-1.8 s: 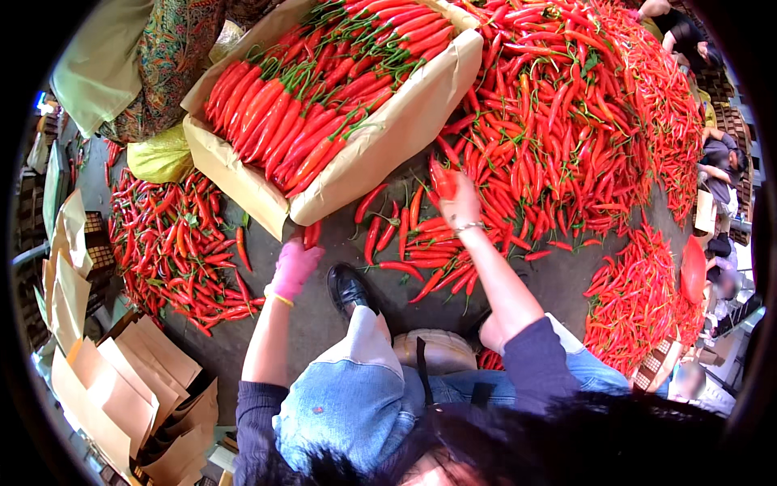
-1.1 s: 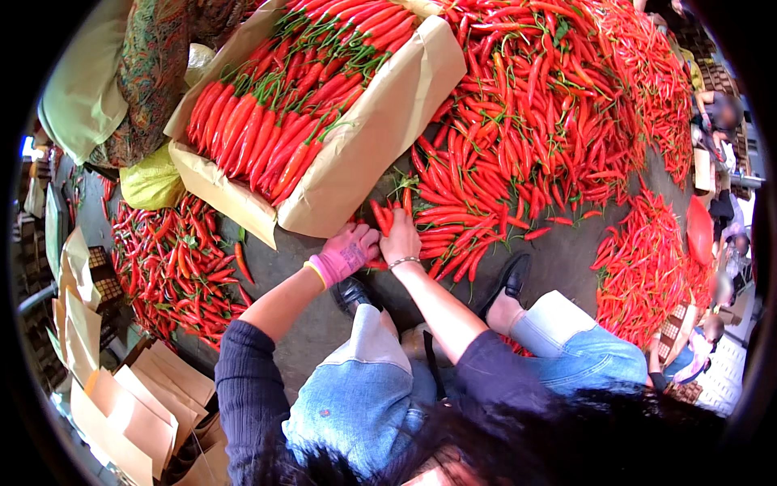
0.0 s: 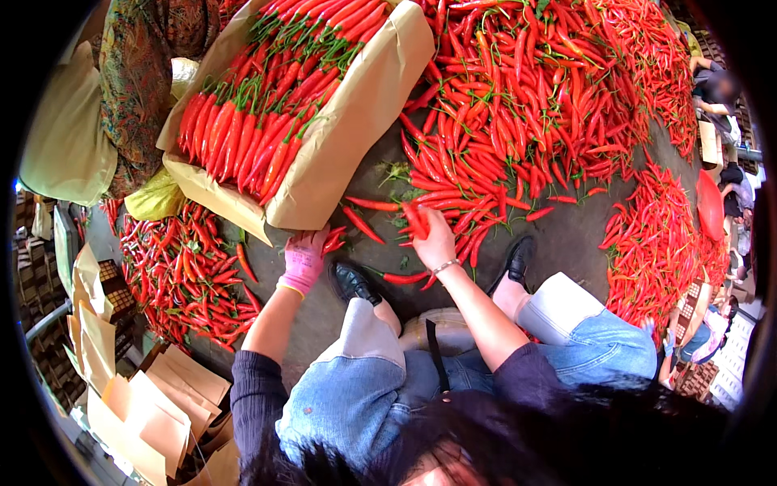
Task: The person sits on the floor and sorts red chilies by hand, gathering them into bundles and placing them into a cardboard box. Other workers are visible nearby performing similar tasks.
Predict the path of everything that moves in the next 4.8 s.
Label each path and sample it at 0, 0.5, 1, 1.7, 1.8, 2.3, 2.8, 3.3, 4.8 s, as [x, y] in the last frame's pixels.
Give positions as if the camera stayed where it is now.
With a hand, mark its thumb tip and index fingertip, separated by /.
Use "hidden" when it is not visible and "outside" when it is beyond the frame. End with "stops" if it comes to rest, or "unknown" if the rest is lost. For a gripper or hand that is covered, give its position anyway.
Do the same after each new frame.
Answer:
bundle of red chilies: [415, 221] [371, 220] [361, 205] [298, 268] [300, 260] [421, 271] [463, 255] [431, 272] [420, 271]
left hand: [321, 246]/[326, 226] [315, 257]/[313, 242] [351, 247]/[359, 239] [299, 247]/[299, 240] [308, 251]/[306, 244] [423, 277]/[418, 258] [474, 261]/[457, 236] [438, 281]/[429, 265] [414, 269]/[419, 253]
right hand: [416, 231]/[416, 210] [381, 229]/[377, 209] [373, 201]/[363, 189] [303, 250]/[305, 242] [307, 262]/[307, 252] [414, 281]/[419, 265] [469, 263]/[466, 250] [431, 287]/[428, 266] [422, 276]/[412, 255]

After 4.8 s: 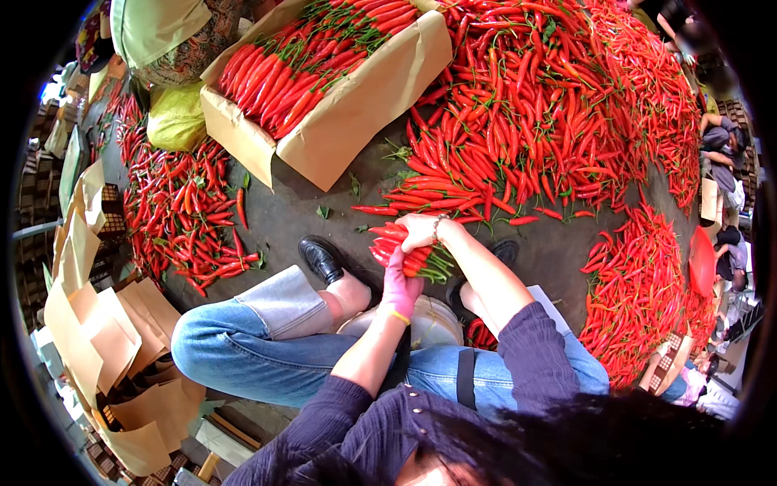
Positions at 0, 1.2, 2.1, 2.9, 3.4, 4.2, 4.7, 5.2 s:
bundle of red chilies: [401, 249] [472, 237] [417, 250] [454, 219] [455, 234] [406, 237] [408, 223] [448, 208]
left hand: [396, 245]/[403, 234] [470, 243]/[471, 233] [416, 257]/[402, 227] [473, 216]/[466, 185] [464, 234]/[455, 214] [399, 238]/[399, 224] [395, 228]/[393, 201] [449, 203]/[447, 188]
right hand: [402, 252]/[396, 234] [468, 246]/[467, 227] [416, 262]/[408, 251] [465, 220]/[456, 203] [464, 234]/[457, 221] [408, 242]/[399, 231] [416, 226]/[406, 210] [449, 214]/[442, 194]

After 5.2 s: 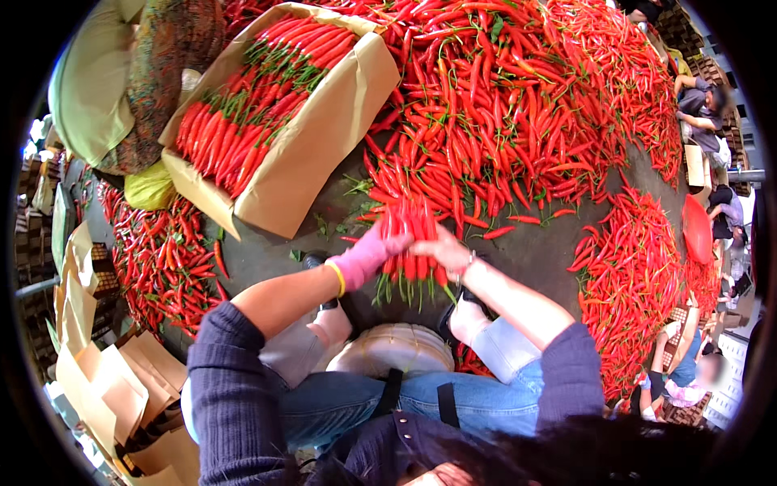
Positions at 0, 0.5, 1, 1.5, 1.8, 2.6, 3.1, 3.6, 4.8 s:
bundle of red chilies: [410, 241] [398, 317] [396, 314] [397, 314] [388, 165] [239, 74] [249, 76] [229, 71] [247, 73]
left hand: [409, 237]/[408, 219] [394, 291]/[409, 310] [393, 290]/[407, 310] [394, 289]/[402, 303] [385, 154]/[387, 141] [243, 55]/[245, 52] [240, 84]/[242, 57] [214, 75]/[216, 68] [296, 204]/[300, 189]
right hand: [411, 248]/[404, 226] [402, 295]/[391, 311] [397, 299]/[388, 315] [399, 298]/[389, 312] [387, 184]/[375, 167] [243, 69]/[249, 69] [262, 71]/[270, 87] [255, 54]/[246, 53] [411, 225]/[412, 227]

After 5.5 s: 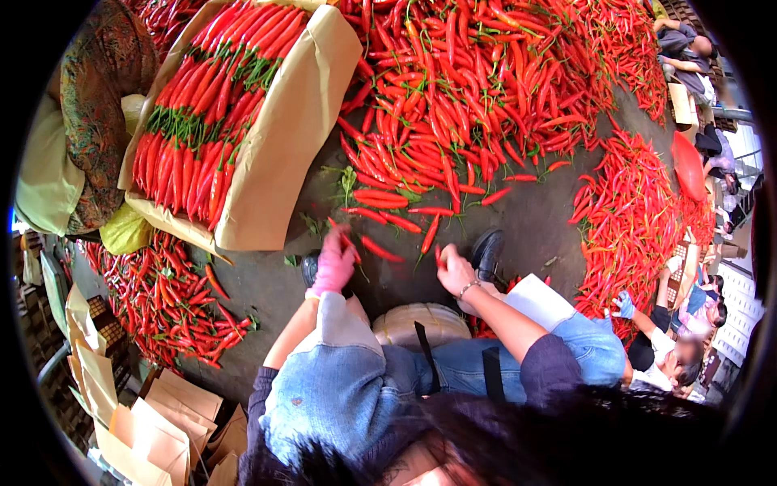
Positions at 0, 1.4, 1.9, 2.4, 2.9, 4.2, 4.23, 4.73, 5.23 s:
bundle of red chilies: [346, 243] [376, 202] [350, 221] [330, 225] [286, 245] [335, 148] [329, 145] [325, 201] [346, 244]
left hand: [349, 248]/[345, 229] [380, 205]/[381, 194] [353, 232]/[350, 207] [335, 245]/[329, 216] [290, 261]/[280, 232] [336, 149]/[336, 140] [337, 142]/[340, 135] [327, 199]/[330, 188] [349, 246]/[349, 232]
right hand: [442, 264]/[446, 253] [388, 238]/[386, 234] [442, 230]/[436, 223] [383, 201]/[367, 175] [412, 240]/[414, 217] [340, 145]/[347, 132] [342, 137]/[348, 124] [334, 196]/[337, 172] [357, 249]/[354, 228]

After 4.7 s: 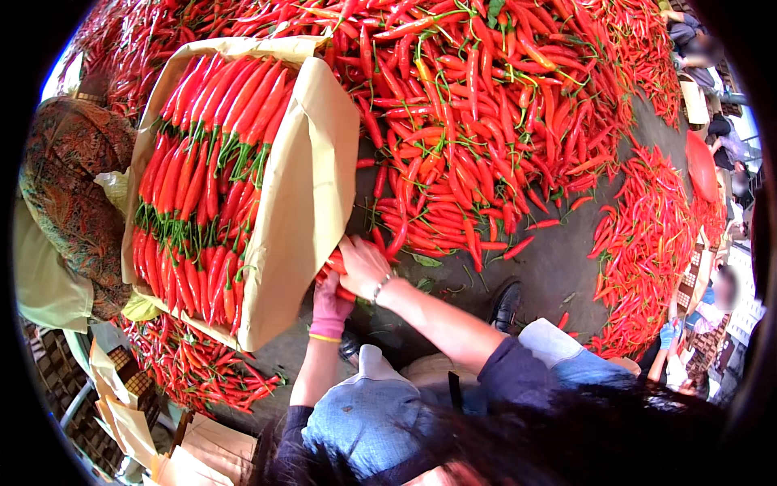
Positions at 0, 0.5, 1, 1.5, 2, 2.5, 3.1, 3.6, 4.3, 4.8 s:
bundle of red chilies: [339, 272] [365, 314] [379, 287] [392, 329] [382, 297] [399, 273] [416, 290] [371, 318] [405, 296] [448, 345]
left hand: [341, 270]/[342, 253] [369, 316]/[367, 299] [387, 291]/[388, 272] [388, 333]/[389, 314] [379, 301]/[379, 283] [401, 274]/[404, 246] [415, 292]/[407, 268] [366, 318]/[373, 302] [407, 293]/[412, 290] [444, 331]/[455, 339]
right hand: [348, 269]/[348, 242] [378, 319]/[372, 295] [393, 293]/[392, 269] [391, 340]/[393, 319] [381, 307]/[379, 288] [392, 275]/[394, 259] [416, 296]/[418, 280] [375, 324]/[373, 305] [409, 295]/[407, 276] [447, 335]/[446, 339]

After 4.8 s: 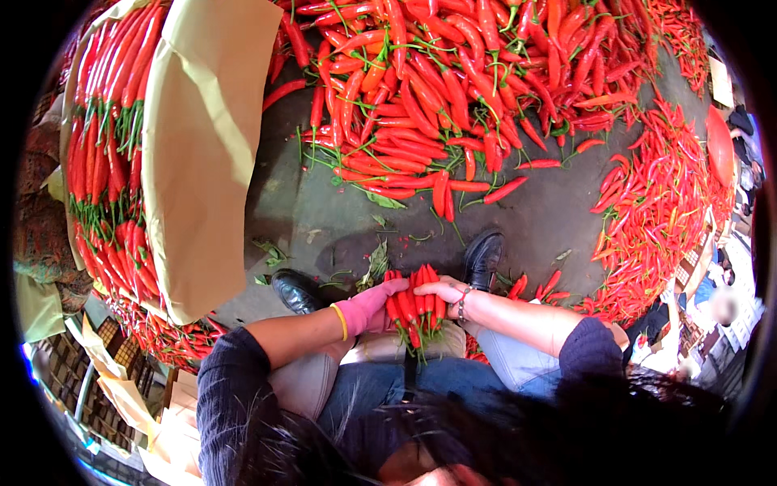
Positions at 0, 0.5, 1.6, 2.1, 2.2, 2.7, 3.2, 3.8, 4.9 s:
bundle of red chilies: [413, 300] [414, 303] [144, 145] [137, 148] stops
handful of red chilies: hidden hidden hidden hidden hidden hidden hidden [369, 178] [479, 184]
left hand: [409, 284]/[422, 294] [408, 290]/[423, 299] [134, 174]/[98, 137] [179, 277]/[130, 219] [181, 269]/[166, 205] [149, 218]/[152, 172] [222, 322]/[262, 261] [262, 155]/[267, 140] [330, 223]/[336, 206]
right hand: [414, 287]/[412, 292] [416, 294]/[411, 298] [133, 130]/[152, 120] [174, 76]/[176, 67] [149, 60]/[160, 54] [171, 12]/[164, 18] [156, 122]/[128, 111] [401, 190]/[401, 179] [465, 197]/[458, 183]

